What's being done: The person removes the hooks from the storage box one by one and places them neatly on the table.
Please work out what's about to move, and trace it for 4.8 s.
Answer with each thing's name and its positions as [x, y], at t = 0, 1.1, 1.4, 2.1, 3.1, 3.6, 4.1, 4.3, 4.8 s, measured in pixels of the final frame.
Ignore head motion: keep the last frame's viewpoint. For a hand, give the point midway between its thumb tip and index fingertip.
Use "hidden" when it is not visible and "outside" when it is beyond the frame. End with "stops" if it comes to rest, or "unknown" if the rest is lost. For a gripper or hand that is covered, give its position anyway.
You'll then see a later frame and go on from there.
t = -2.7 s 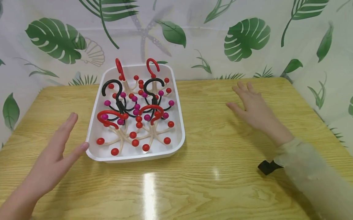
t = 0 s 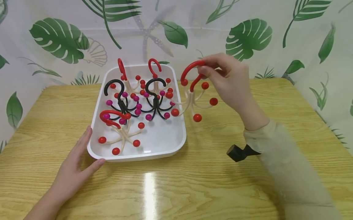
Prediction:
beige multi-prong hook with red top: [191, 95] [195, 85] stops
black multi-prong hook with magenta tips: [156, 101] [156, 101] [156, 101] [156, 101] [155, 99] [162, 97] [190, 90] [202, 92] [224, 87]
right hand: [203, 71] [206, 71] [205, 71] [173, 79] [167, 83] [178, 79] [210, 73] [222, 75] [242, 71]

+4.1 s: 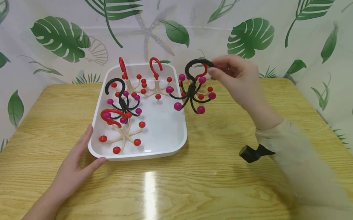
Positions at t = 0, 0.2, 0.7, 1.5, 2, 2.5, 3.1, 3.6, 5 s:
black multi-prong hook with magenta tips: [191, 89] [203, 91] [226, 86] [230, 81] [225, 84] [223, 85] stops
right hand: [212, 72] [224, 74] [243, 71] [243, 67] [237, 71] [236, 73] [235, 67] [212, 60] [164, 70]

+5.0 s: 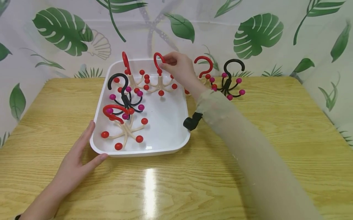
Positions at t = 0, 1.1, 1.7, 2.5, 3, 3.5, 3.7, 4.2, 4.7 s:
beige multi-prong hook with red top: [160, 78] [160, 72] [176, 78] [205, 91] [206, 97] [202, 99] stops
right hand: [168, 67] [172, 59] [191, 59] [219, 71] [218, 79] [213, 82] [213, 83] [213, 84] [208, 79]

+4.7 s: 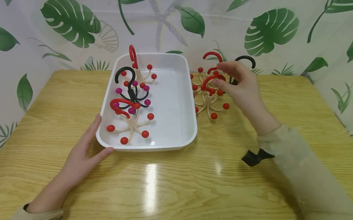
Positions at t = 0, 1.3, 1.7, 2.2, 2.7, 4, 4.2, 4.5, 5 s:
beige multi-prong hook with red top: [130, 120] [130, 120] [130, 120] [132, 116] [159, 109] [248, 100] [250, 99] [249, 98] [248, 101]
right hand: [217, 76] [139, 104] [139, 105] [145, 98] [176, 87] [272, 77] [273, 77] [270, 79] [265, 82]

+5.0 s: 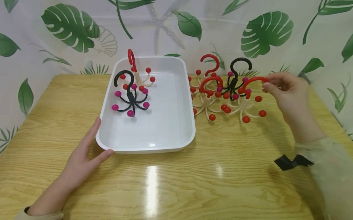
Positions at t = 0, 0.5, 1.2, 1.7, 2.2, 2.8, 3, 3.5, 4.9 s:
black multi-prong hook with magenta tips: [131, 95] [131, 95] [131, 95] [131, 95] [131, 95] [131, 95] [131, 95] [131, 96] [158, 99]
right hand: [261, 82] [257, 85] [257, 77] [209, 68] [161, 73] [138, 80] [136, 82] [140, 86] [174, 85]

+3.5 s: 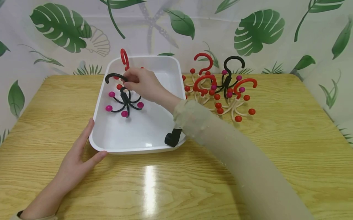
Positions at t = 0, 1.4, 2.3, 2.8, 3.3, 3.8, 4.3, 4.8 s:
black multi-prong hook with magenta tips: [124, 97] [149, 99] [206, 104] [212, 113] [214, 113] [218, 115] [218, 115] [210, 119]
right hand: [133, 85] [167, 84] [223, 91] [227, 99] [230, 99] [233, 100] [232, 102] [224, 108]

